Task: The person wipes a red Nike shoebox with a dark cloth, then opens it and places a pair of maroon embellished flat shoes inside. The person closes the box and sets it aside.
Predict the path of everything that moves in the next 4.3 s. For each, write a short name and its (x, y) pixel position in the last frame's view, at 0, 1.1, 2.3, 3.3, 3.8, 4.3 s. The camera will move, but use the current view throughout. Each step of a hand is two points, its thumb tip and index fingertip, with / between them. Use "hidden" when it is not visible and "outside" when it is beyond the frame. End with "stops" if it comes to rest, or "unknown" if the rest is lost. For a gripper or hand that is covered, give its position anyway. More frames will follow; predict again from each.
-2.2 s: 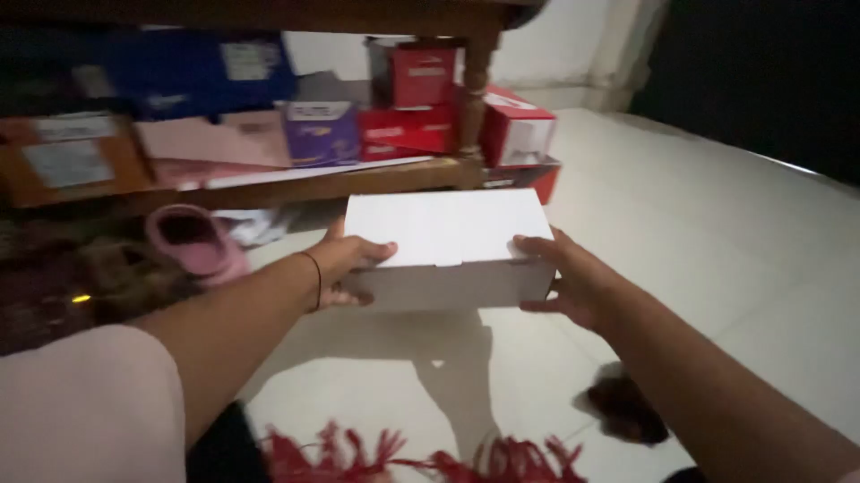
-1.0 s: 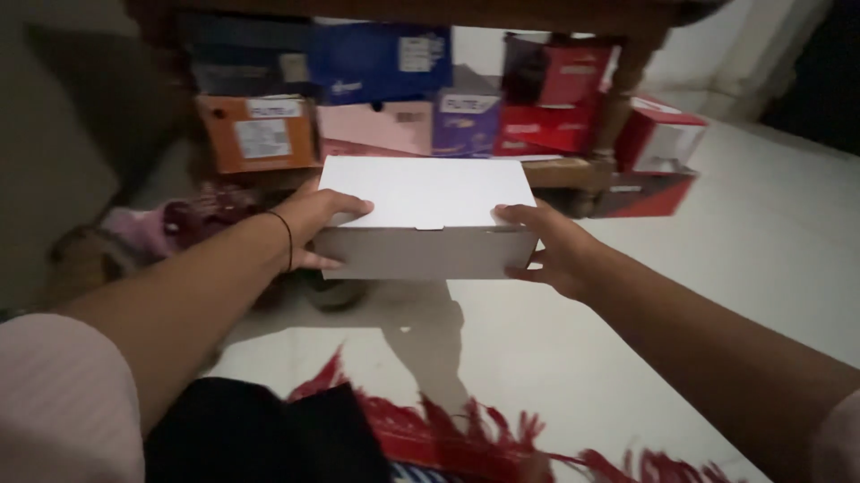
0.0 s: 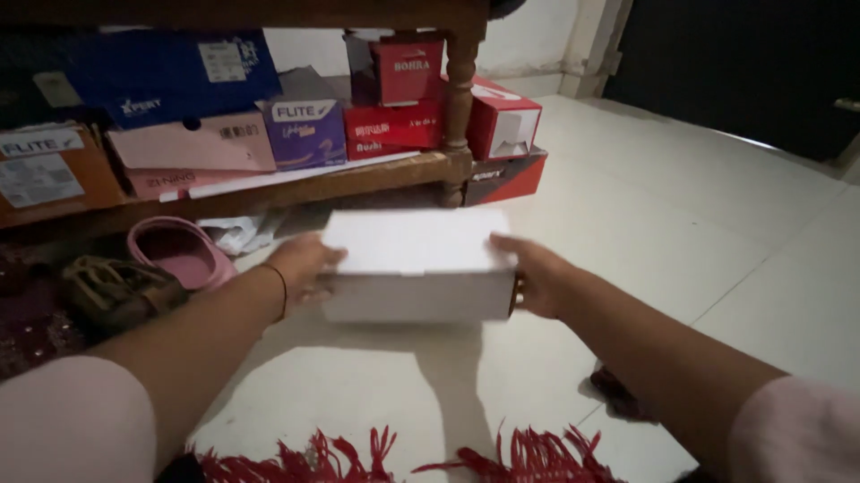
white cardboard shoebox: (418, 266) (440, 269) stops
red Nike shoebox: (503, 122) (503, 122) (531, 121) (609, 235) (585, 300) (592, 310)
dark cloth: (617, 394) (617, 394) (617, 394) (617, 394) (617, 394) (649, 405)
left hand: (346, 253)/(342, 250) (476, 192)/(463, 185) (557, 140)/(535, 134) (603, 247)/(598, 257) (550, 299)/(534, 272) (585, 346)/(548, 275)
right hand: (494, 236)/(491, 254) (560, 192)/(555, 197) (573, 92)/(550, 112) (648, 252)/(622, 258) (637, 330)/(628, 351) (659, 384)/(655, 374)

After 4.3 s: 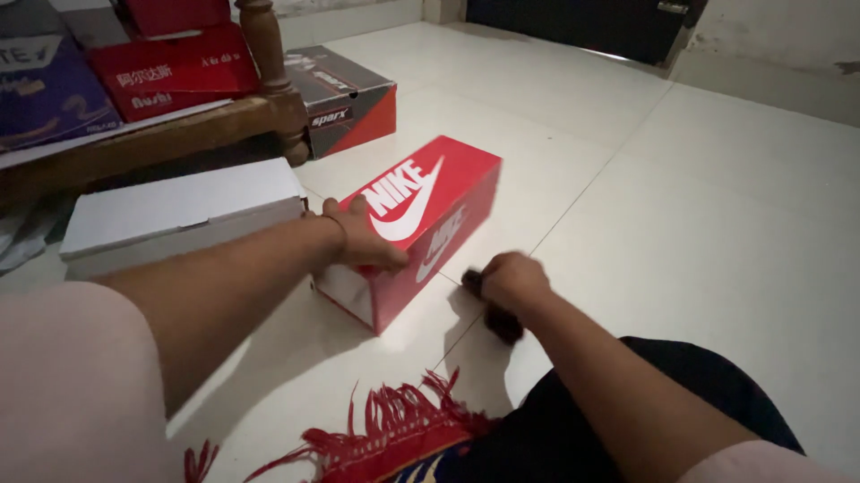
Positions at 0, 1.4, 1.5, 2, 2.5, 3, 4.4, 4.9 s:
red Nike shoebox: (413, 228) (442, 241) (439, 241) (415, 246) (431, 243) (419, 247) (445, 242) (442, 238)
dark cloth: (494, 307) (407, 214) (405, 212) (502, 179) (402, 203) (499, 164) (443, 183) (456, 175)
left hand: (397, 270)/(356, 201) (378, 290)/(363, 210) (377, 287)/(361, 210) (380, 295)/(366, 211) (382, 291)/(363, 211) (378, 295)/(365, 212) (390, 290)/(313, 213) (390, 291)/(309, 212)
right hand: (488, 287)/(487, 277) (377, 254)/(380, 217) (378, 253)/(379, 215) (465, 202)/(482, 174) (381, 249)/(381, 209) (458, 186)/(481, 158) (388, 217)/(424, 176) (408, 203)/(437, 178)

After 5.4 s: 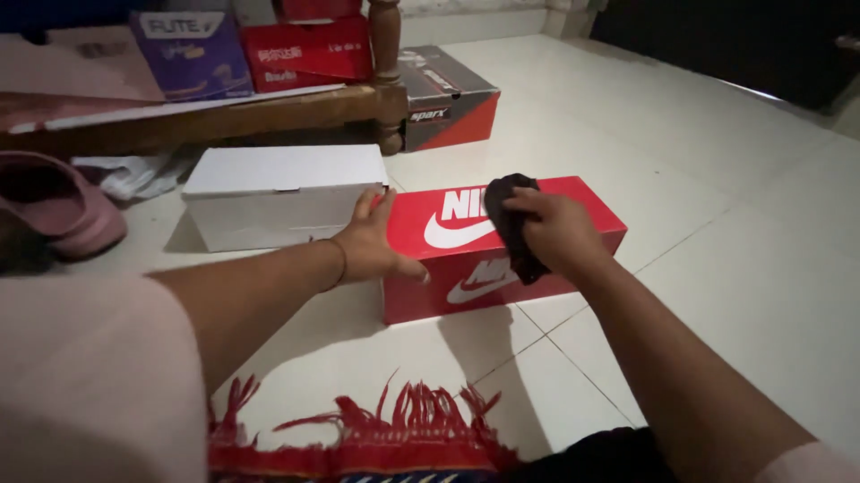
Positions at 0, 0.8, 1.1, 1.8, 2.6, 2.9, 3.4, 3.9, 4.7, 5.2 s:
red Nike shoebox: (494, 248) (506, 221) (503, 226) (506, 227) (498, 225) (509, 233) stops
dark cloth: (515, 221) (419, 174) (458, 211) (428, 181) (558, 173) (512, 175) (500, 169) (591, 173) (590, 178) (517, 169)
left hand: (424, 283)/(383, 189) (433, 249)/(397, 158) (433, 257)/(396, 161) (434, 258)/(401, 166) (449, 186)/(441, 198) (434, 191)/(432, 200) (428, 175)/(421, 189) (431, 179)/(424, 195) (437, 187)/(423, 217) (437, 191)/(432, 194)
right hand: (530, 217)/(513, 197) (409, 213)/(405, 185) (486, 221)/(458, 209) (422, 212)/(424, 183) (581, 157)/(571, 141) (519, 193)/(506, 184) (480, 202)/(480, 180) (552, 192)/(572, 179) (551, 198)/(568, 190) (499, 205)/(502, 182)

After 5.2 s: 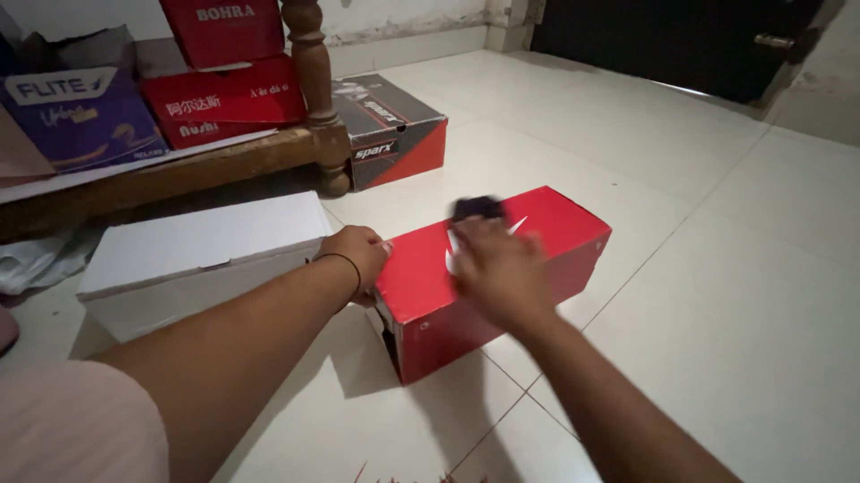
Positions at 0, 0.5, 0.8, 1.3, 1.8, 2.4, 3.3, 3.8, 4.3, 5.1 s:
red Nike shoebox: (481, 282) (468, 282) (473, 290) (469, 288) (455, 262) (451, 264) (452, 274) (436, 279) (441, 305) (448, 304)
dark cloth: (477, 213) (572, 218) (575, 214) (483, 216) (462, 198) (380, 244) (435, 217) (509, 186) (534, 216) (402, 261)
left hand: (391, 247)/(387, 249) (370, 245)/(366, 278) (358, 233)/(380, 274) (361, 231)/(361, 266) (366, 192)/(389, 250) (355, 216)/(341, 250) (428, 298)/(371, 226) (425, 314)/(367, 230) (419, 349)/(373, 250) (381, 340)/(363, 242)
right hand: (463, 257)/(462, 228) (564, 223)/(568, 206) (563, 212)/(570, 206) (479, 216)/(479, 203) (445, 236)/(466, 194) (385, 276)/(375, 245) (432, 252)/(430, 222) (486, 210)/(505, 183) (499, 245)/(526, 216) (381, 307)/(394, 266)

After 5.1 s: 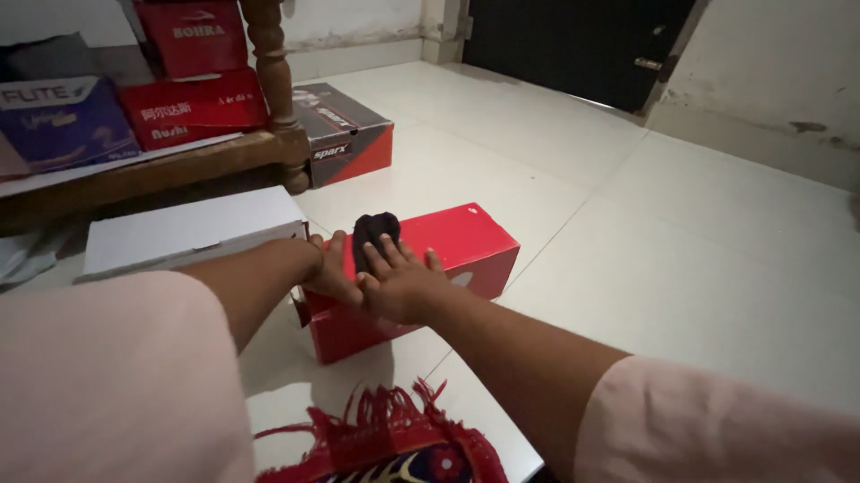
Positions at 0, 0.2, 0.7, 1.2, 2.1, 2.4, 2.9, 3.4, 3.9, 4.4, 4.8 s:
red Nike shoebox: (414, 275) (409, 284) (408, 285) (426, 238) (402, 221) (401, 234) (404, 234) stops
dark cloth: (376, 237) (402, 231) (497, 240) (511, 176) (415, 96) (404, 93) (440, 135) (423, 142) (436, 139) (414, 146) (435, 139)
left hand: (360, 306)/(336, 229) (363, 318)/(333, 234) (367, 320)/(340, 236) (406, 303)/(354, 229) (364, 81)/(373, 106) (374, 93)/(378, 108) (371, 98)/(375, 103) (355, 104)/(359, 112) (356, 102)/(359, 114) (353, 107)/(359, 115) (363, 102)/(362, 122)
right hand: (363, 274)/(369, 244) (389, 266)/(397, 237) (488, 243)/(507, 232) (496, 193)/(520, 167) (437, 103)/(438, 109) (409, 106)/(408, 106) (398, 100)/(417, 126) (381, 122)/(383, 126) (387, 107)/(423, 116) (377, 119)/(373, 99) (391, 108)/(418, 120)

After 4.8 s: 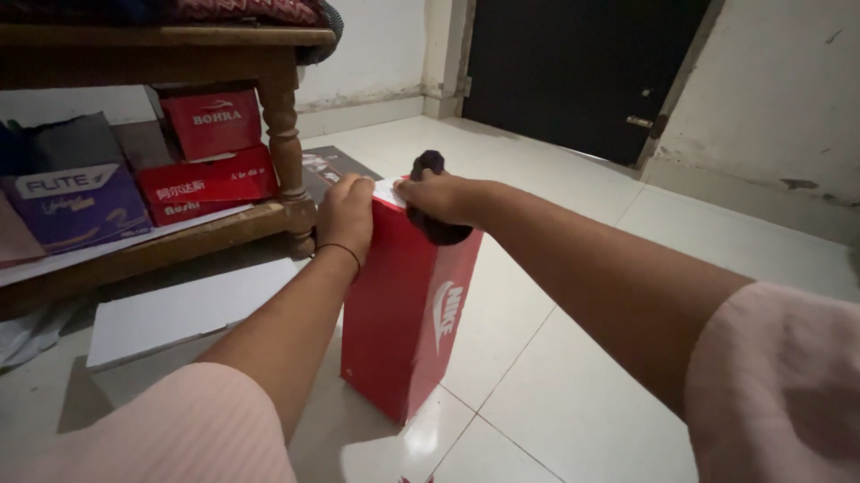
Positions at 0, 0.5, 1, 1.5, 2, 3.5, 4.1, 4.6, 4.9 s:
red Nike shoebox: (408, 306) (414, 293) (453, 321) (449, 336) (447, 327) (444, 333) (441, 325) (457, 300) (457, 336)
dark cloth: (437, 208) (437, 204) (570, 310) (544, 318) (481, 265) (550, 312) (564, 314) (571, 296) (560, 280)
left hand: (368, 177)/(367, 192) (356, 181)/(360, 200) (399, 301)/(354, 286) (426, 304)/(381, 286) (419, 286)/(379, 277) (389, 291)/(327, 282) (381, 296)/(319, 300) (333, 249)/(325, 280) (378, 273)/(356, 298)
right hand: (394, 182)/(420, 189) (407, 229)/(427, 186) (539, 276)/(529, 284) (531, 303)/(531, 298) (469, 289)/(478, 277) (538, 282)/(540, 302) (554, 284)/(550, 305) (573, 269)/(568, 286) (565, 263)/(555, 279)

